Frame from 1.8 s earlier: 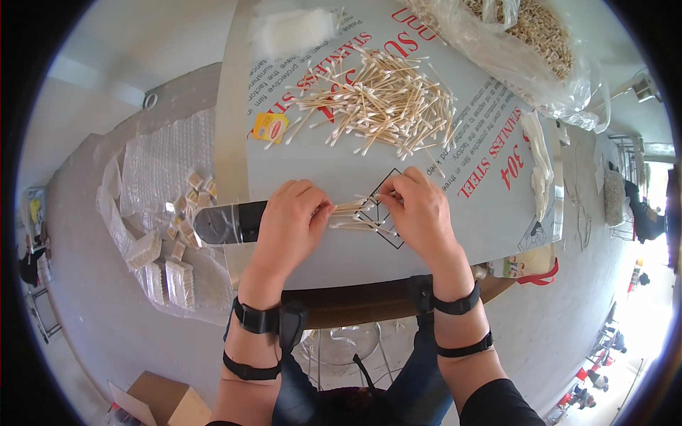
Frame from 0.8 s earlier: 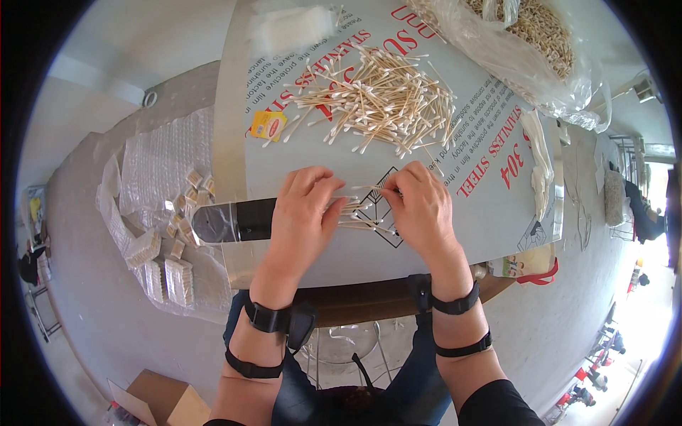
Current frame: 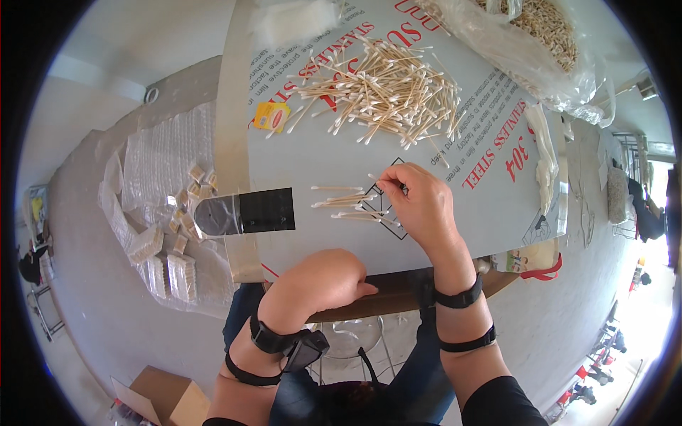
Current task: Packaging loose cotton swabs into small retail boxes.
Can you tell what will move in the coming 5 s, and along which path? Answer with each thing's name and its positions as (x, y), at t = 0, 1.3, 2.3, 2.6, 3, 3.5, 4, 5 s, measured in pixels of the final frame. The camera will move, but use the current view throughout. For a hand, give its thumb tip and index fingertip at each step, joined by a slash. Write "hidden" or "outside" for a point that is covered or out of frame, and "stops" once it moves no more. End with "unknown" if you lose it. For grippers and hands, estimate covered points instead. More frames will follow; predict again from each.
left hand: (365, 286)/(347, 287) (326, 190)/(323, 186) (334, 208)/(329, 205) (330, 190)/(326, 187) (336, 196)/(332, 191) (324, 173)/(325, 172) (321, 173)/(326, 168) (359, 189)/(362, 159)
right hand: (384, 183)/(387, 180) (399, 200)/(397, 199) (396, 188)/(397, 185) (387, 191)/(387, 188) (410, 177)/(413, 173) (409, 183)/(411, 181) (408, 172)/(403, 153) (384, 190)/(376, 180)

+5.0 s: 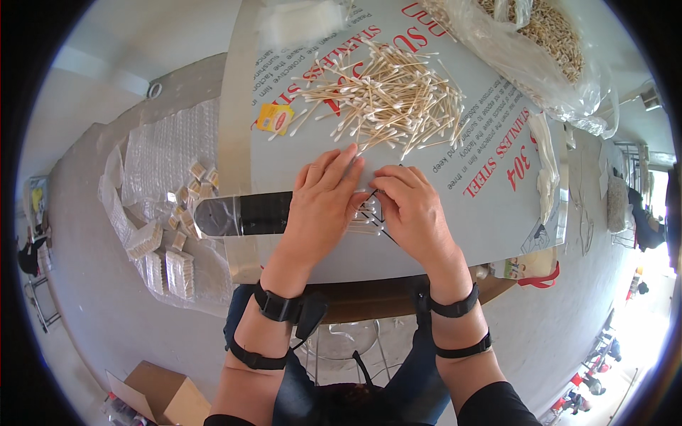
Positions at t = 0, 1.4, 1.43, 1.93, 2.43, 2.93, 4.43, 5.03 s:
row of cotton swabs: (364, 215) (351, 212) (351, 212) (352, 214) (352, 212) (340, 212) stops
left hand: (359, 193)/(363, 163) (331, 195)/(329, 192) (331, 193)/(328, 190) (333, 194)/(334, 185) (334, 199)/(327, 196) (321, 176)/(323, 170) (308, 167)/(321, 157) (282, 196)/(320, 155)
right hand: (384, 195)/(376, 185) (406, 178)/(410, 174) (408, 178)/(412, 173) (407, 186)/(410, 179) (401, 179)/(398, 173) (357, 196)/(356, 192) (374, 191)/(370, 187) (372, 202)/(362, 174)

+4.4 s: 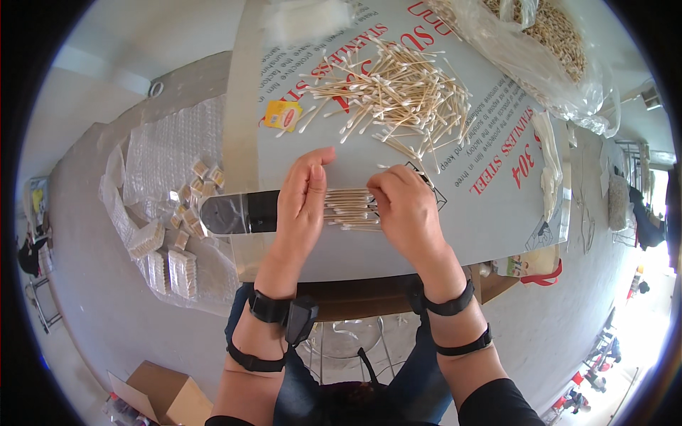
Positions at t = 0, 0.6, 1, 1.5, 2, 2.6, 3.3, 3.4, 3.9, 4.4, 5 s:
left hand: (318, 165)/(329, 155) (292, 193)/(328, 153) (335, 194)/(323, 163) (339, 228)/(337, 176) (336, 220)/(335, 174) (293, 192)/(318, 149) (306, 198)/(335, 158) (306, 191)/(334, 156) (304, 191)/(333, 153) unknown
right hand: (382, 189)/(378, 185) (382, 199)/(371, 172) (404, 189)/(380, 166) (394, 183)/(381, 174) (393, 183)/(380, 175) (374, 193)/(360, 168) (405, 177)/(380, 175) (388, 188)/(377, 205) (368, 218)/(374, 224) (371, 208)/(375, 216) (370, 206)/(373, 210)

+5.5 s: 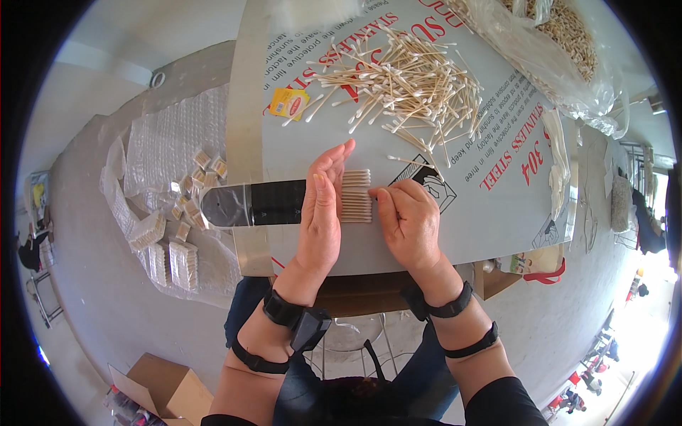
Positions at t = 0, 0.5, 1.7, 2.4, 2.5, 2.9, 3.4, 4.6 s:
row of cotton swabs: (352, 196) (351, 196) (350, 198) (352, 198) (351, 198) (353, 200) (352, 202) (304, 198)
right hand: (378, 194)/(376, 195) (377, 188)/(375, 188) (376, 188)/(377, 191) (378, 183)/(374, 178) (378, 184)/(373, 178) (370, 187)/(367, 179) (378, 185)/(374, 172) (317, 219)/(312, 176)

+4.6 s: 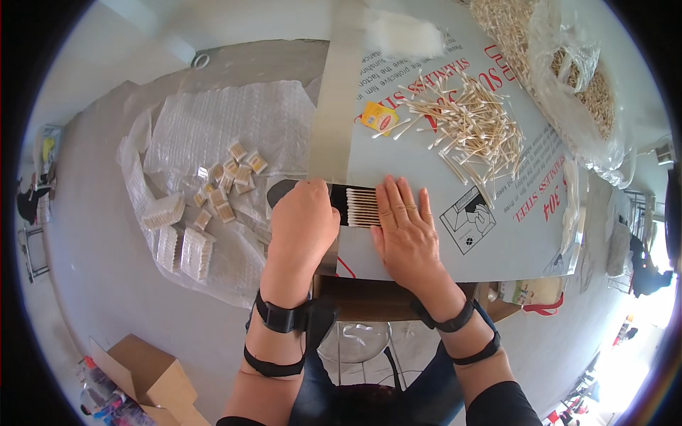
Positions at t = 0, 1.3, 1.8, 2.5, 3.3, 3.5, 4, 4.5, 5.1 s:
row of cotton swabs: (363, 207) (325, 202) (313, 202) (324, 203) stops
yellow label card: (379, 118) (379, 118) (379, 118) (377, 118) (372, 134) (372, 133) (351, 192) (320, 207) (319, 206)
stack of yellow label cards: (377, 118) (377, 118) (377, 118) (373, 119) (365, 136) (366, 133) (359, 132) stops
left hand: (319, 205)/(313, 200) (292, 148)/(308, 155) (258, 159)/(307, 140) (283, 156)/(317, 143) (286, 154)/(320, 141) (287, 153)/(320, 142) (286, 153)/(320, 142) (283, 152)/(320, 141) (278, 153)/(318, 143)
right hand: (374, 228)/(379, 187) (351, 208)/(363, 167) (325, 205)/(338, 166) (378, 131)/(396, 112) (382, 142)/(391, 131) (387, 140)/(394, 132) (365, 191)/(371, 180) (336, 204)/(342, 196) (394, 159)/(388, 145)

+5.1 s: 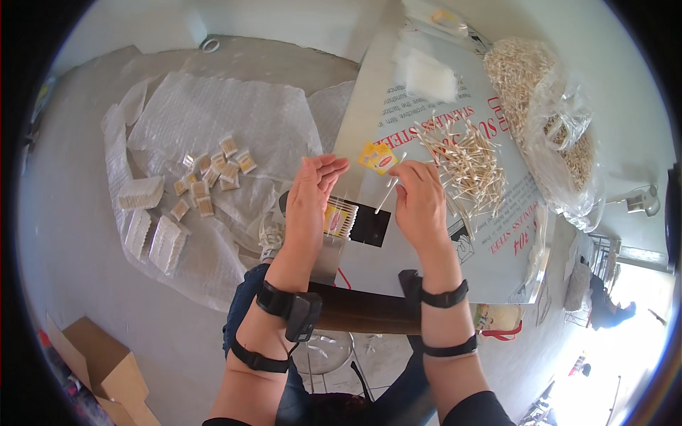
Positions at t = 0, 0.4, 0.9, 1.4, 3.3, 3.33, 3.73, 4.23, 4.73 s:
left hand: (300, 159)/(335, 158) (328, 164)/(358, 164) (387, 198)/(405, 197) (397, 203)/(414, 192) (403, 207)/(423, 193) (403, 207)/(425, 193) (406, 209)/(426, 190) (408, 210)/(418, 197) (402, 211)/(405, 207)
right hand: (400, 186)/(398, 173) (400, 223)/(403, 217) (441, 230)/(447, 212) (434, 233)/(438, 218) (421, 241)/(424, 236) (418, 243)/(421, 237) (431, 234)/(436, 218) (443, 235)/(443, 225) (444, 231)/(445, 224)

